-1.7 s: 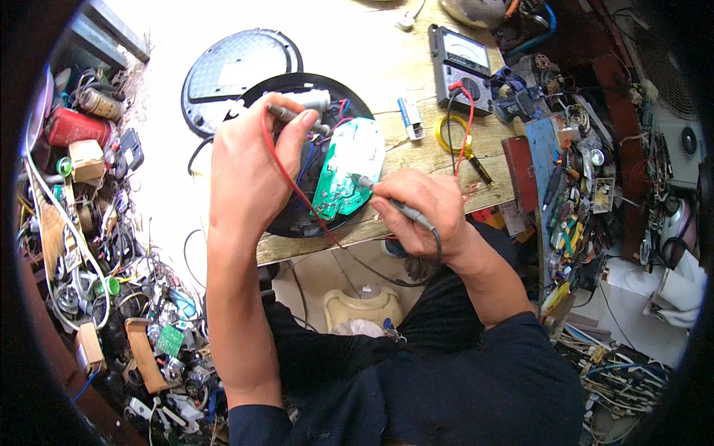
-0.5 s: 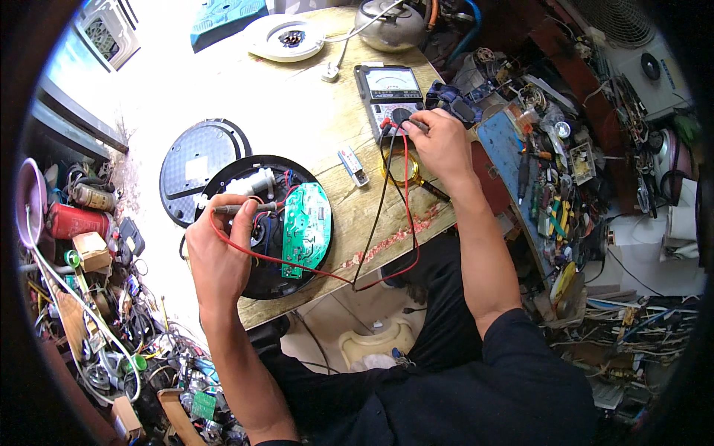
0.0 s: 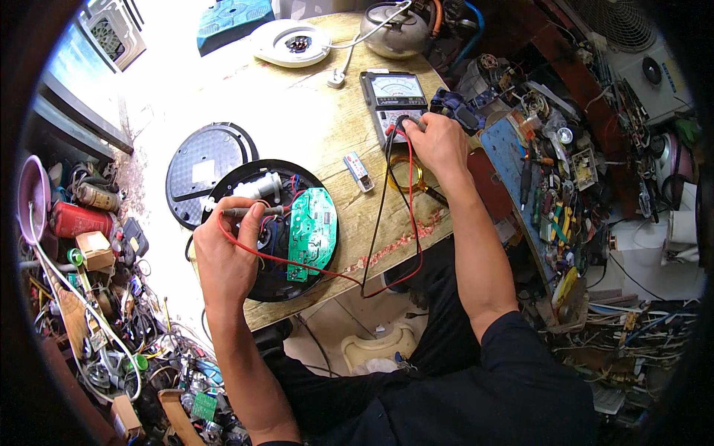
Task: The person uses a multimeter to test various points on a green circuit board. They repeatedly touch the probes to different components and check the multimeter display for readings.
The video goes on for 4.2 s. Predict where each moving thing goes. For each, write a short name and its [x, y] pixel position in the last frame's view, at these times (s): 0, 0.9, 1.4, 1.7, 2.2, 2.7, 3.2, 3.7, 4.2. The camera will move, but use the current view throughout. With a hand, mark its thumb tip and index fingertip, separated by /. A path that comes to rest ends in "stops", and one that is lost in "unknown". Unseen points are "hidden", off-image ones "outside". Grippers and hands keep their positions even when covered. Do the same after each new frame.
grey test probe with black lead: [419, 124] [415, 116] [422, 120] [446, 114] [381, 210] [367, 242] [360, 241] stops
right hand: [406, 123]/[421, 131] [405, 118]/[417, 125] [407, 118]/[420, 130] [437, 105]/[435, 103] [370, 217]/[362, 199] [347, 245]/[352, 237] [342, 243]/[346, 239] stops

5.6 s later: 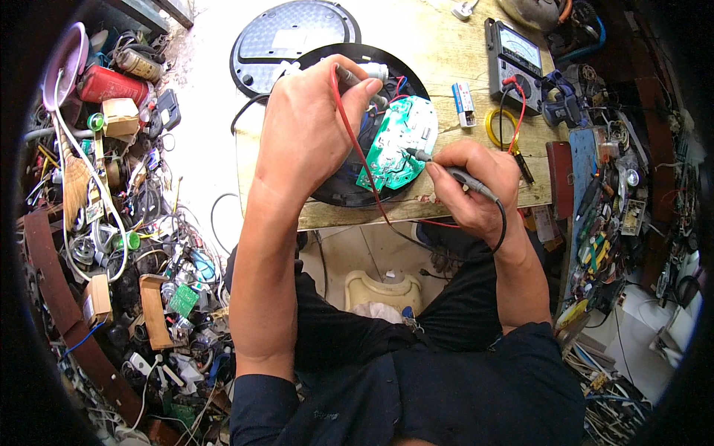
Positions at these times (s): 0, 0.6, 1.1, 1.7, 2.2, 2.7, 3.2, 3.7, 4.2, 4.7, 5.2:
grey test probe with red lead: [361, 88] [361, 87] [361, 87] [361, 88] [363, 89] [332, 84] [307, 123] [317, 125] [309, 126] [316, 125] [324, 123]
grey test probe with black lead: [453, 172] [453, 172] [453, 172] [469, 183] [474, 178] [491, 163] [482, 184] [488, 184] [486, 188] stops
left hand: [373, 82]/[358, 83] [371, 82]/[358, 82] [372, 82]/[358, 82] [371, 82]/[357, 82] [374, 87]/[360, 83] [346, 82]/[337, 80] [321, 118]/[318, 113] [332, 126]/[328, 119] [327, 125]/[323, 122] [330, 128]/[325, 121] [332, 126]/[331, 115]
right hand: [433, 168]/[443, 164] [433, 168]/[442, 164] [433, 169]/[441, 163] [447, 175]/[459, 167] [454, 175]/[462, 158] [473, 161]/[483, 143] [464, 176]/[470, 162] [466, 176]/[475, 164] [466, 177]/[471, 168] [465, 178]/[470, 169] [461, 181]/[466, 172]

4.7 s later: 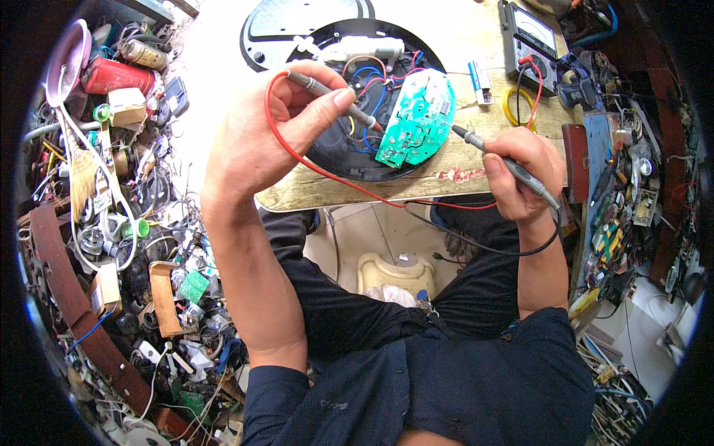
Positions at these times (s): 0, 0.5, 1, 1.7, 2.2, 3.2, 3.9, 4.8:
grey test probe with red lead: [332, 97] [340, 95] [340, 95] [335, 102] [341, 103] [355, 103] [359, 103] [361, 101]
grey test probe with black lead: [507, 163] [503, 165] [501, 165] [505, 170] [504, 172] [488, 184] [481, 185] [479, 184]
left hand: [348, 99]/[341, 93] [350, 98]/[347, 88] [352, 96]/[349, 86] [350, 103]/[344, 95] [355, 107]/[351, 97] [367, 111]/[361, 99] [370, 105]/[363, 100] [372, 105]/[367, 99]
right hand: [486, 153]/[492, 143] [482, 156]/[487, 146] [479, 158]/[484, 148] [481, 165]/[488, 153] [479, 166]/[486, 156] [466, 180]/[467, 172] [458, 180]/[460, 172] [455, 178]/[457, 167]

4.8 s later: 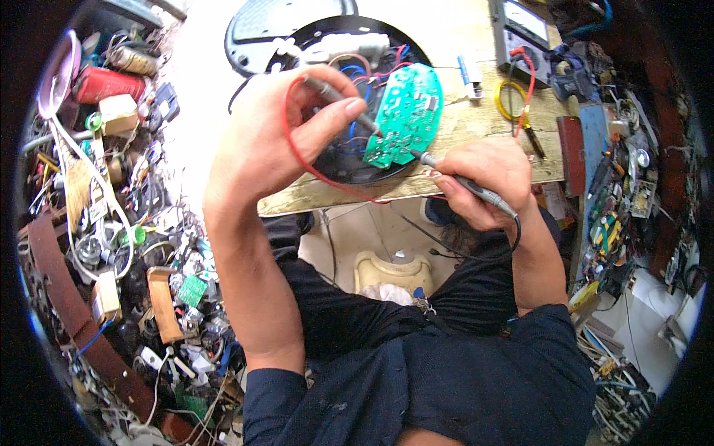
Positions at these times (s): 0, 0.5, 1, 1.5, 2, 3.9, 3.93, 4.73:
grey test probe with red lead: [340, 104] [330, 114] [329, 121] [329, 121] [330, 124] [346, 116] stops
grey test probe with black lead: [466, 183] [566, 72] [528, 65] [528, 64] [523, 66] [455, 180] stops
left hand: [351, 107]/[346, 101] [343, 114]/[337, 108] [342, 124]/[338, 118] [340, 125]/[336, 119] [339, 125]/[333, 121] [353, 123]/[347, 119] stops
right hand: [442, 177]/[443, 167] [554, 64]/[553, 63] [517, 63]/[527, 59] [516, 64]/[523, 59] [515, 65]/[522, 59] [435, 177]/[438, 164] [434, 176]/[438, 165] [431, 172]/[438, 168]

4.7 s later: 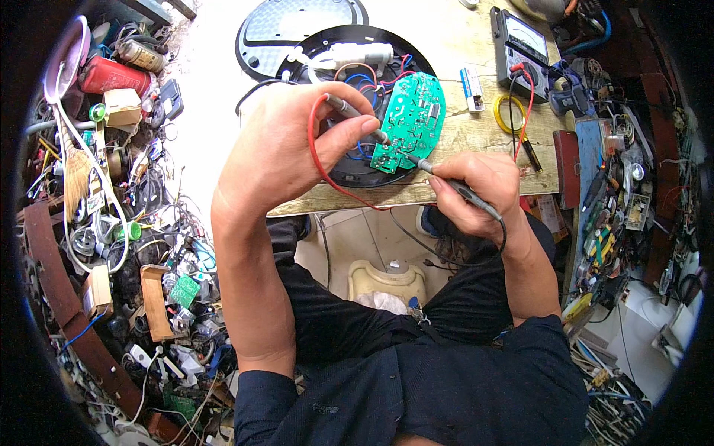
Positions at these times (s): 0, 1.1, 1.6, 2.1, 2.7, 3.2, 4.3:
grey test probe with black lead: [455, 185] [454, 191] [455, 191] [455, 190] [454, 191] [455, 191] [479, 190]
right hand: [434, 179]/[441, 175] [436, 184]/[437, 178] [437, 183]/[440, 177] [437, 183]/[440, 179] [437, 183]/[439, 178] [436, 183]/[440, 179] [458, 181]/[467, 173]

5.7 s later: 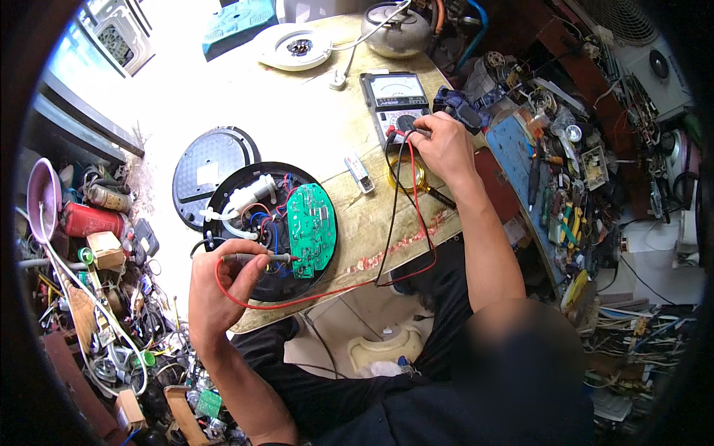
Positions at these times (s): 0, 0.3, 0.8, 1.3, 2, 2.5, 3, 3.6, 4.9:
grey test probe with black lead: [422, 132] [422, 134] [424, 136] [420, 134] [415, 129] [413, 127] [410, 128] [418, 129] [363, 271]
analog multimeter: [396, 108] [396, 108] [397, 107] [397, 107] [391, 108] [391, 109] [390, 110] [395, 110] [343, 150]
right hand: [409, 134]/[417, 126] [413, 136]/[417, 124] [418, 137]/[418, 124] [413, 133]/[416, 123] [411, 133]/[409, 122] [413, 130]/[408, 120] [410, 131]/[407, 120] [407, 138]/[412, 118] [349, 269]/[349, 267]

